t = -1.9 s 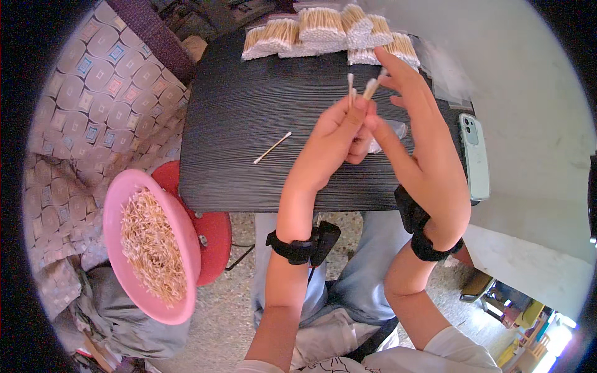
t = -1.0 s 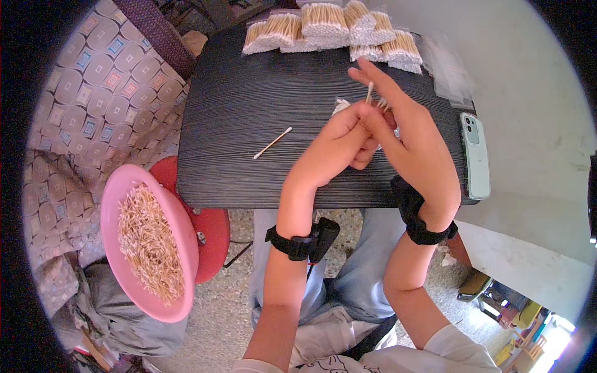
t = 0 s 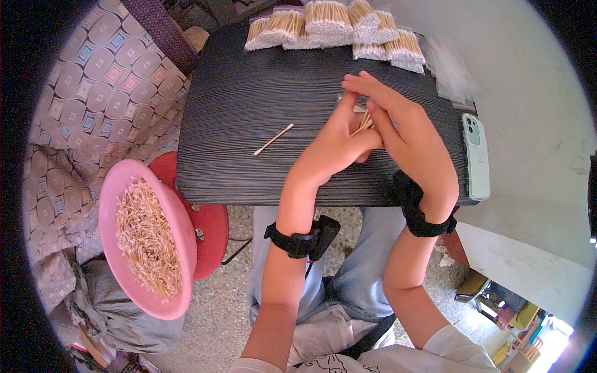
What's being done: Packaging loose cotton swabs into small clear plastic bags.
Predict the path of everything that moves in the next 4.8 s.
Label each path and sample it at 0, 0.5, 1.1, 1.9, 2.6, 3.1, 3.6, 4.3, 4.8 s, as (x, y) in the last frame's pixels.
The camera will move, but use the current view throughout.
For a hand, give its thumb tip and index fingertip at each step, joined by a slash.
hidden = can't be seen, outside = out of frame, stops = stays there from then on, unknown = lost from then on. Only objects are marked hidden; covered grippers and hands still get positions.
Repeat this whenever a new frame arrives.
small bunch of cotton swabs: (365, 122) (363, 116) (360, 102) (294, 111) (250, 122) (274, 99) (328, 108) (327, 106) (333, 110)
left hand: (380, 136)/(374, 93) (335, 75)/(339, 63) (344, 78)/(365, 105) (349, 80)/(363, 123) (272, 131)/(262, 122) (290, 103)/(286, 111) (328, 99)/(347, 110) (333, 92)/(345, 102) (334, 91)/(349, 106)
right hand: (371, 103)/(355, 85) (358, 123)/(353, 102) (359, 111)/(355, 85) (366, 97)/(354, 77) (383, 91)/(370, 81) (377, 96)/(366, 85) (330, 152)/(329, 66) (338, 154)/(332, 73) (346, 143)/(332, 86)

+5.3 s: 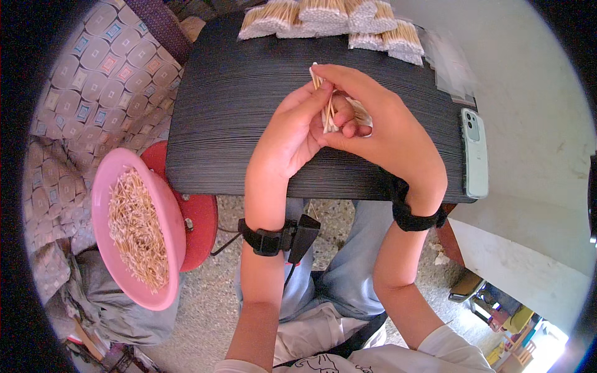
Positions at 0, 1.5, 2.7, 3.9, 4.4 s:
small bunch of cotton swabs: (325, 99) (331, 96) (360, 113) (384, 102) (421, 133)
small clear zip bag of cotton swabs: (360, 114) (360, 114) (360, 114) (360, 114) (383, 116)
left hand: (322, 75)/(347, 90) (342, 98)/(355, 96) (371, 128)/(372, 131) (375, 88)/(382, 86) (382, 134)/(376, 125)
right hand: (332, 131)/(322, 70) (331, 128)/(330, 51) (362, 102)/(358, 91) (400, 110)/(395, 104) (435, 138)/(432, 140)

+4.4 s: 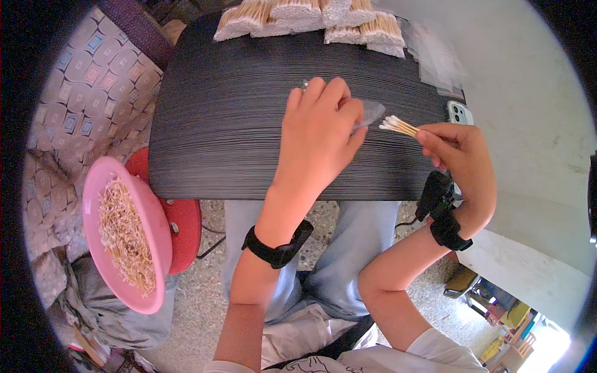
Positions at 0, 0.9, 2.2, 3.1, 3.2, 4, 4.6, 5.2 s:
small bunch of cotton swabs: (404, 128) (376, 101) (368, 100) hidden hidden hidden hidden hidden
small clear zip bag of cotton swabs: (359, 112) (347, 108) (327, 108) (331, 87) (330, 88) (340, 103) (339, 105) (353, 92)
left hand: (362, 130)/(355, 121) (352, 102)/(342, 105) (362, 99)/(355, 93) (317, 75)/(312, 72) (313, 75)/(309, 72) (346, 96)/(347, 89) (346, 95)/(348, 77) (342, 88)/(319, 52)
right hand: (419, 133)/(416, 135) (391, 107)/(391, 113) (368, 97)/(370, 93) (352, 73)/(349, 65) (356, 72)/(352, 67) (364, 97)/(364, 102) (364, 106)/(367, 110) (392, 61)/(388, 64)

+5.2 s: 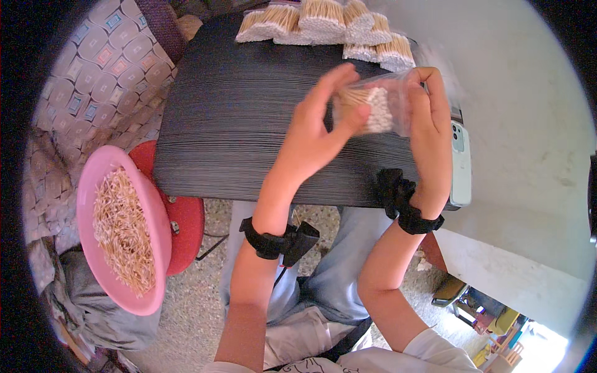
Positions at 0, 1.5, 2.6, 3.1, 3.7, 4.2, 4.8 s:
small clear zip bag of cotton swabs: (370, 107) (351, 94) (369, 94) (345, 107) (348, 115) (351, 114) (358, 127)
left hand: (363, 103)/(342, 67) (340, 91)/(337, 97) (372, 116)/(363, 75) (351, 97)/(352, 86) (348, 102)/(359, 93) (344, 92)/(362, 97) (346, 92)/(357, 105)
right hand: (408, 83)/(403, 85) (348, 116)/(362, 77) (373, 104)/(381, 74) (355, 108)/(362, 94) (354, 104)/(362, 105) (360, 102)/(364, 111) (383, 81)/(381, 95)

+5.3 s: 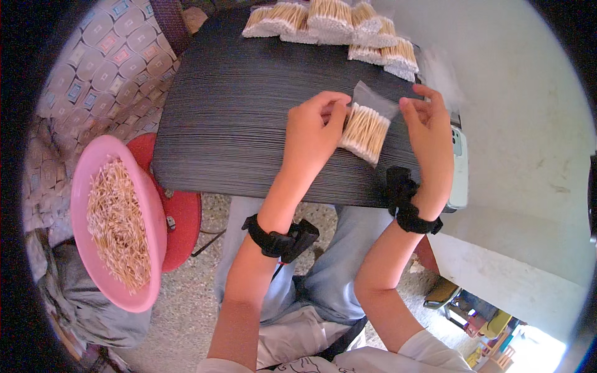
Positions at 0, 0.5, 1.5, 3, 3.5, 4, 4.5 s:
loose handful of cotton swabs: hidden hidden hidden (137, 183) (112, 199) (106, 175) (233, 86)
left hand: (341, 101)/(347, 101) (298, 158)/(311, 153) (163, 203)/(139, 163) (144, 193)/(136, 175) (119, 200)/(111, 186) (111, 186)/(102, 165) (242, 87)/(237, 72)
right hand: (403, 99)/(409, 96) (357, 161)/(353, 127) (345, 157)/(339, 126) (343, 157)/(339, 127) (353, 154)/(344, 127) (350, 157)/(346, 126) (364, 157)/(364, 130)

